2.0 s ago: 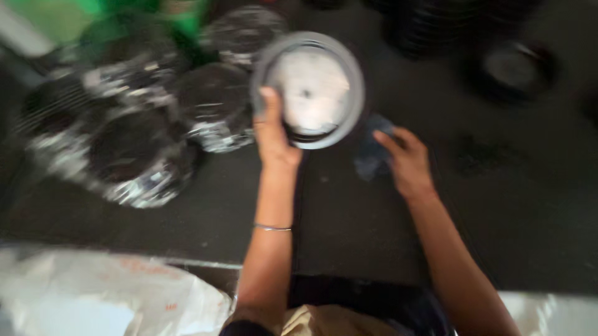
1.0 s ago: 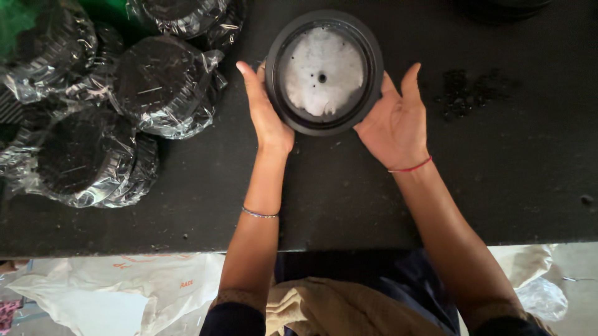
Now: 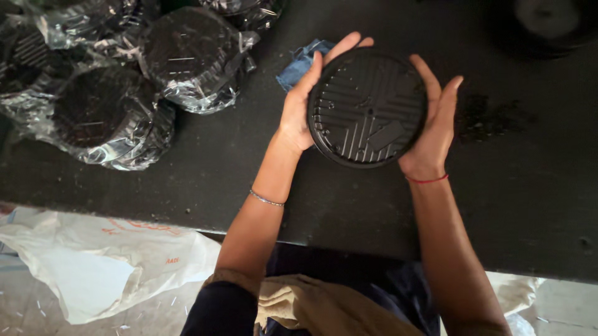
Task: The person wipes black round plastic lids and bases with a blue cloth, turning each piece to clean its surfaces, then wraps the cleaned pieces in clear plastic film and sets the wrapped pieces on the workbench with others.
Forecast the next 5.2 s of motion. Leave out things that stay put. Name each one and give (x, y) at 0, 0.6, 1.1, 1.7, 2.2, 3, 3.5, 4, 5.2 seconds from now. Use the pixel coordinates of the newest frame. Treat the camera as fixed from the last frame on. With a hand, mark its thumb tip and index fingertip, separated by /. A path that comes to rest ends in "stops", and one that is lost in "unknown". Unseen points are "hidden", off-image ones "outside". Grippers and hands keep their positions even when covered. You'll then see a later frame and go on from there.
black round ribbed lid: (368, 109) (362, 110) (367, 116) (382, 121) (370, 112) (359, 104) (357, 99) (342, 80) (344, 78)
left hand: (316, 52)/(359, 35) (322, 56)/(366, 45) (330, 68)/(379, 60) (336, 83)/(404, 71) (319, 52)/(378, 50) (294, 53)/(342, 56) (300, 57)/(331, 55) (299, 66)/(312, 64) (292, 67)/(308, 53)
right hand: (463, 83)/(413, 57) (429, 87)/(389, 86) (430, 89)/(394, 84) (433, 97)/(406, 87) (422, 91)/(394, 82) (422, 89)/(407, 103) (419, 86)/(396, 94) (397, 95)/(379, 76) (389, 103)/(382, 93)

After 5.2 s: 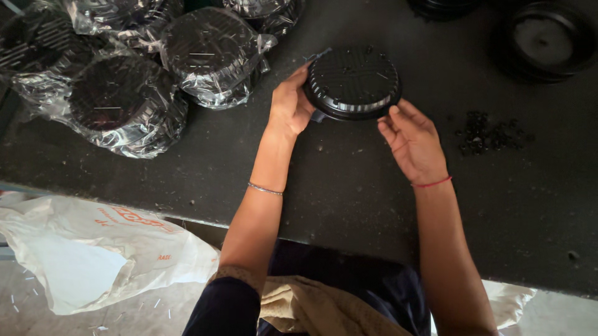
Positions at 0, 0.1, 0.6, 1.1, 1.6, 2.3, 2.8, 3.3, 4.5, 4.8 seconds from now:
black round ribbed lid: (352, 83) (352, 80) (348, 97) (349, 106) (405, 107) (338, 118) stops
small black plug: hidden hidden hidden hidden (439, 122) (376, 109) (353, 118) stops
left hand: (303, 70)/(318, 59) (302, 68)/(315, 53) (289, 54)/(327, 52) (307, 63)/(330, 59) (380, 112)/(396, 97) (336, 88)/(336, 61) stops
right hand: (394, 109)/(388, 99) (393, 109)/(390, 96) (398, 105)/(393, 90) (450, 120)/(457, 109) (441, 123)/(445, 115) (380, 110)/(383, 106) (358, 118)/(358, 112) (360, 121)/(356, 114) (360, 120)/(361, 111) (360, 121)/(361, 111)

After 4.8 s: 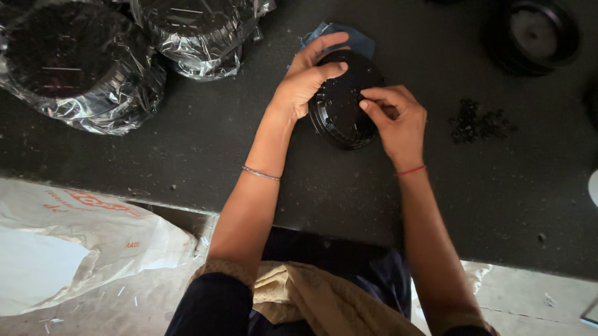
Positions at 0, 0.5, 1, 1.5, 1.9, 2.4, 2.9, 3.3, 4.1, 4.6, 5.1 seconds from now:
black round ribbed lid: (346, 100) (346, 99) (349, 100) (337, 101) (403, 85) (541, 21) (522, 25) stops
blue denim cloth: (343, 40) (343, 40) (343, 40) (343, 40) (343, 40) (343, 40) (343, 40) (343, 40) (361, 59) (401, 94) (394, 82)
left hand: (343, 69)/(346, 38) (340, 69)/(343, 38) (343, 69)/(343, 31) (343, 76)/(344, 24) (346, 66)/outside (294, 16)/outside (293, 16)/outside (290, 20)/(295, 1) (347, 46)/(313, 30) (360, 62)/(345, 24) (240, 54)/(233, 52)
right hand: (364, 103)/(366, 93) (368, 97)/(377, 47) (362, 105)/(369, 48) (356, 111)/(351, 56) (468, 96)/(468, 69) (532, 40)/(536, 24) (512, 44)/(517, 32) (462, 55)/(463, 48) (409, 83)/(404, 77) (386, 100)/(412, 58) (379, 98)/(388, 81)

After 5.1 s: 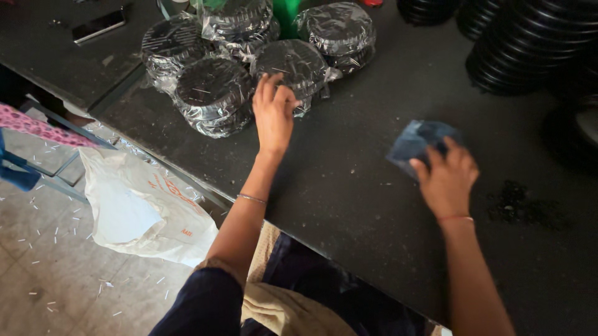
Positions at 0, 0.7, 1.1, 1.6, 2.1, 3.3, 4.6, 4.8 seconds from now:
blue denim cloth: (422, 147) (438, 147) (444, 145) (486, 155) stops
black round ribbed lid: (292, 68) (296, 81) (315, 86) (422, 151) (424, 159) (429, 171) (419, 174) (422, 175)
clear plastic wrapper: (294, 71) (292, 83) (297, 87) (398, 147) (394, 156) (385, 165) (381, 172) (382, 171)
left hand: (296, 100)/(290, 97) (279, 85)/(264, 96) (276, 105)/(279, 100) (372, 176)/(367, 137) (391, 157)/(395, 132) (386, 159)/(388, 151) (385, 153)/(387, 149) (372, 142)/(373, 139)
right hand: (411, 162)/(424, 149) (385, 172)/(390, 160) (399, 162)/(414, 147) (412, 156)/(442, 120) (403, 165)/(412, 135) (397, 167)/(399, 153) (395, 167)/(401, 163) (408, 163)/(413, 163)

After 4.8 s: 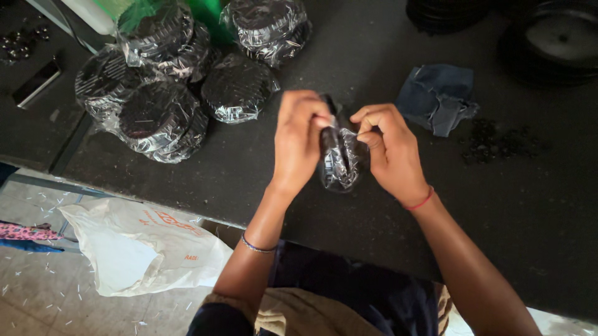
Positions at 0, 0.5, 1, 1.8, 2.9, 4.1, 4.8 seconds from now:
black round ribbed lid: (339, 145) (336, 142) (321, 132) (352, 145) (341, 128) (350, 77) (350, 77)
clear plastic wrapper: (339, 145) (335, 123) (324, 122) (350, 145) (294, 140) (358, 124) (367, 145)
black round ribbed lid: (237, 89) (237, 89) (237, 89) (237, 89) (237, 89) (237, 89) (254, 96)
clear plastic wrapper: (240, 91) (240, 91) (240, 91) (240, 91) (240, 91) (240, 91) (256, 99)
left hand: (322, 118)/(321, 116) (299, 114)/(290, 96) (306, 94)/(304, 97) (360, 106)/(360, 101) (205, 116)/(223, 125) (337, 121)/(343, 116) (254, 62)/(230, 65)
right hand: (364, 129)/(368, 128) (377, 117)/(373, 120) (379, 113)/(377, 109) (369, 182)/(378, 109) (388, 128)/(386, 129) (376, 128)/(356, 108) (369, 121)/(377, 125)

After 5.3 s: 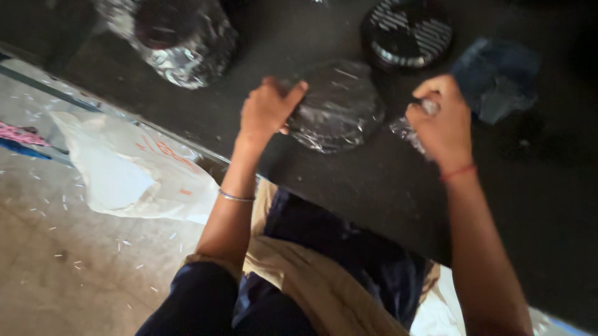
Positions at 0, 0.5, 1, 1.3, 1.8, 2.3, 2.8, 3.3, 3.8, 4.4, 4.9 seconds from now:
clear plastic wrapper: (414, 126) (396, 152) (383, 144) (392, 135) (398, 130) (396, 125) (387, 137) (414, 163) (423, 162) (420, 163) (427, 161)
black round ribbed lid: (335, 105) (335, 108) (342, 109) (364, 96) (366, 102) (340, 106) (334, 112) (332, 123) (339, 123) (333, 127) (330, 127)
clear plastic wrapper: (335, 108) (337, 110) (342, 107) (364, 95) (369, 100) (349, 94) (348, 103) (362, 125) (351, 128) (344, 131) (354, 134)
left hand: (305, 84)/(280, 95) (328, 85)/(312, 61) (315, 94)/(321, 91) (366, 107)/(359, 65) (371, 102)/(373, 87) (308, 71)/(311, 67) (333, 70)/(331, 67) (362, 89)/(362, 85) (312, 72)/(299, 63) (299, 90)/(296, 92) (297, 90)/(295, 89)
right hand: (410, 106)/(419, 97) (377, 135)/(371, 126) (359, 143)/(364, 82) (375, 120)/(381, 80) (382, 113)/(386, 100) (390, 109)/(393, 104) (376, 120)/(379, 96) (387, 150)/(378, 145) (400, 136)/(388, 136) (397, 136)/(402, 103) (401, 131)/(403, 140)

